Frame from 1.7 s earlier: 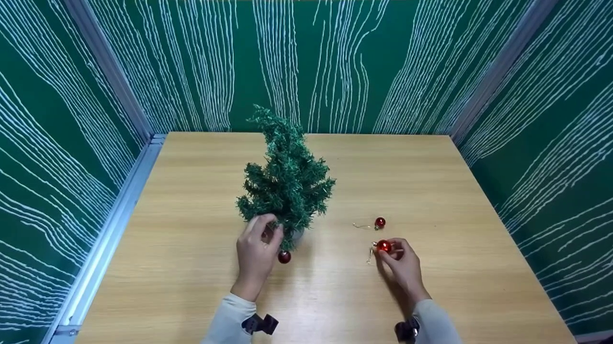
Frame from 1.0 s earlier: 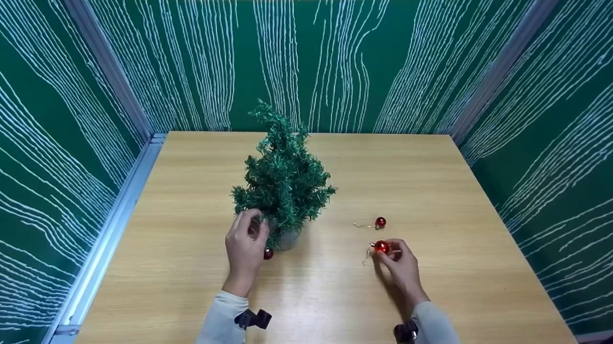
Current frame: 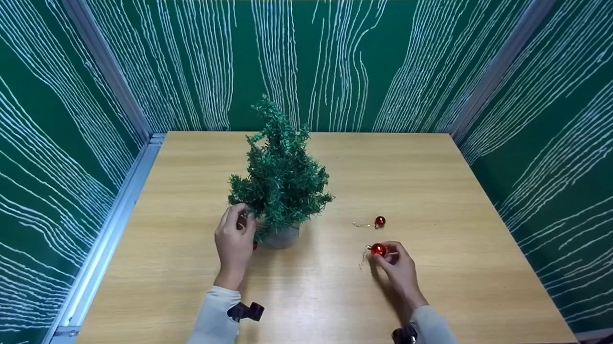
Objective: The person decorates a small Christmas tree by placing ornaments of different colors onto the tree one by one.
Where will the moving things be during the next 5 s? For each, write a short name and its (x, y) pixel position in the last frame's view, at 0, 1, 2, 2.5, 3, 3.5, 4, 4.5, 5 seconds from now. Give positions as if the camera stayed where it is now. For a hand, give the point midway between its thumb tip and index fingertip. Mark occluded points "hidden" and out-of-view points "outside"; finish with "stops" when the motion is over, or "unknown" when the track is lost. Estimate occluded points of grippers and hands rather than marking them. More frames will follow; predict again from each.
large shiny red bauble: (377, 250) (376, 251) (375, 248) (373, 248) (373, 248) (368, 246) (363, 245) (358, 245) (355, 246)
left hand: (262, 210) (257, 202) (250, 194) (249, 191) (249, 190) (248, 193) (248, 200) (261, 205) (255, 202)
right hand: (390, 249) (391, 250) (388, 247) (385, 248) (384, 246) (380, 245) (375, 244) (370, 244) (366, 245)

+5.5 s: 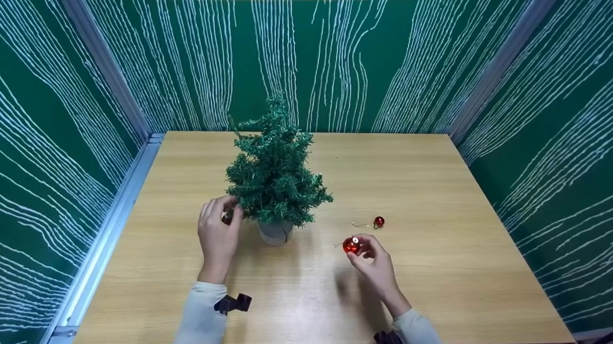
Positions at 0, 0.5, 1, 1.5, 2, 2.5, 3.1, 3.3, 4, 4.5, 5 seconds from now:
large shiny red bauble: (351, 246) (347, 245) (343, 246) (339, 245) (335, 247) (332, 248) (332, 250) (332, 250) (325, 257) (320, 264) (323, 263)
left hand: (250, 200) (249, 206) (247, 218) (299, 234) (330, 244) (333, 245) (332, 244) (331, 244) (329, 242) (333, 247) (334, 249)
right hand: (363, 244) (358, 244) (354, 245) (350, 243) (345, 244) (343, 245) (342, 248) (342, 248) (334, 255) (325, 262) (328, 257)

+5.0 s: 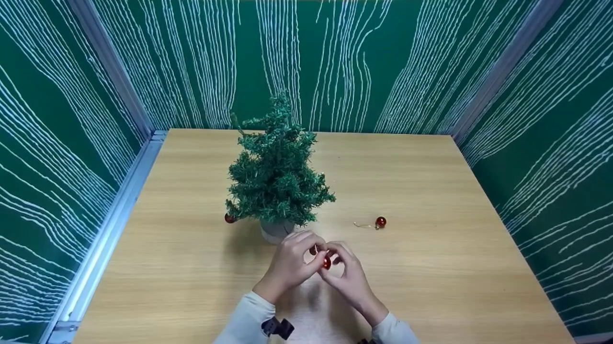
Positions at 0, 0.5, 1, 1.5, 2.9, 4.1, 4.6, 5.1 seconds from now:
large shiny red bauble: (325, 263) (323, 266) (321, 263) (316, 262) (297, 231) (287, 223) (287, 225) (287, 228)
left hand: (336, 248) (337, 251) (334, 250) (330, 248) (305, 213) (290, 201) (289, 201) (289, 206)
right hand: (329, 256) (335, 252) (335, 250) (333, 248) (312, 214) (301, 200) (302, 203) (304, 210)

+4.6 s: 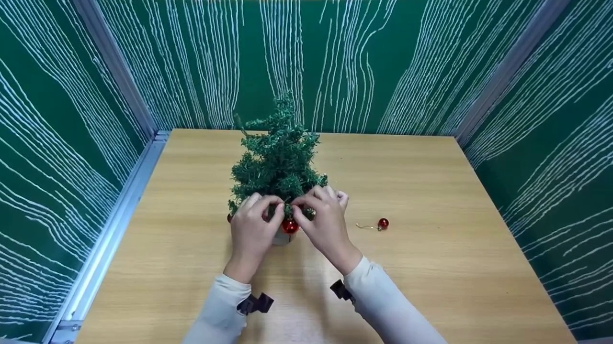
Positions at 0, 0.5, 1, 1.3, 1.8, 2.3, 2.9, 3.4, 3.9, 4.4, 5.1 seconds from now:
small dark red bauble: (383, 224) (383, 224) (383, 224) (383, 224) (383, 224) (384, 222) (384, 223) (384, 225) (385, 228) (382, 232) (374, 237)
left hand: (292, 201) (292, 207) (288, 208) (283, 209) stops
right hand: (305, 204) (307, 211) (330, 205) (363, 202) (407, 205) (395, 219) (394, 222) (394, 225) (395, 227) (392, 232) (384, 237)

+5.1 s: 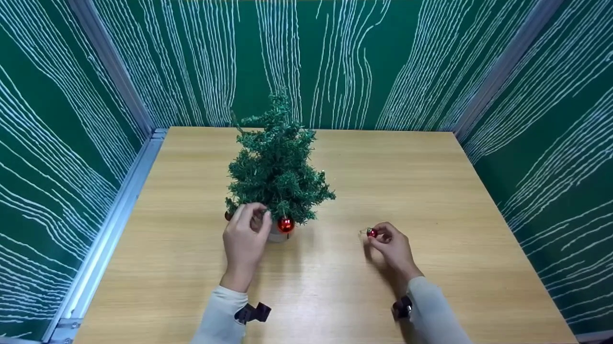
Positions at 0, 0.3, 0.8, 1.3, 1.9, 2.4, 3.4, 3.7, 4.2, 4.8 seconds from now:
small dark red bauble: (372, 233) (369, 237) (367, 236) (366, 234) (363, 237) (359, 238) (348, 235) (343, 235) (338, 236) (332, 238)
left hand: (278, 209) (278, 208) (277, 207) (277, 208) (278, 209) (279, 208) (282, 209) (287, 213) (299, 220) (322, 234)
right hand: (382, 234) (380, 238) (378, 236) (377, 235) (374, 238) (369, 238) (358, 237) (354, 236) (348, 237) (343, 238)

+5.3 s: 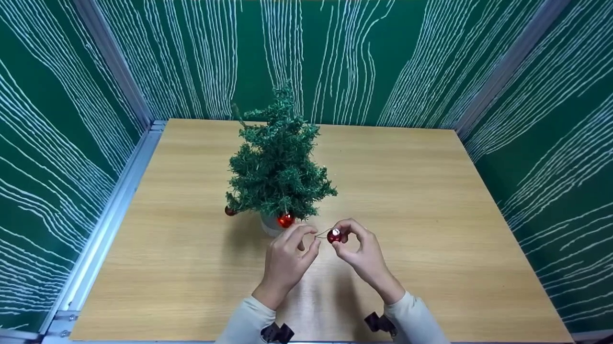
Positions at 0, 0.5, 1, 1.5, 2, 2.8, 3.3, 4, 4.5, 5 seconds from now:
small dark red bauble: (334, 236) (336, 236) (336, 240) (334, 245) (325, 250) (326, 251) (326, 252) (325, 254) (326, 251) (328, 247)
right hand: (344, 236) (346, 237) (346, 241) (343, 245) (335, 250) (331, 249) (339, 240) (338, 239) (339, 239) (343, 234)

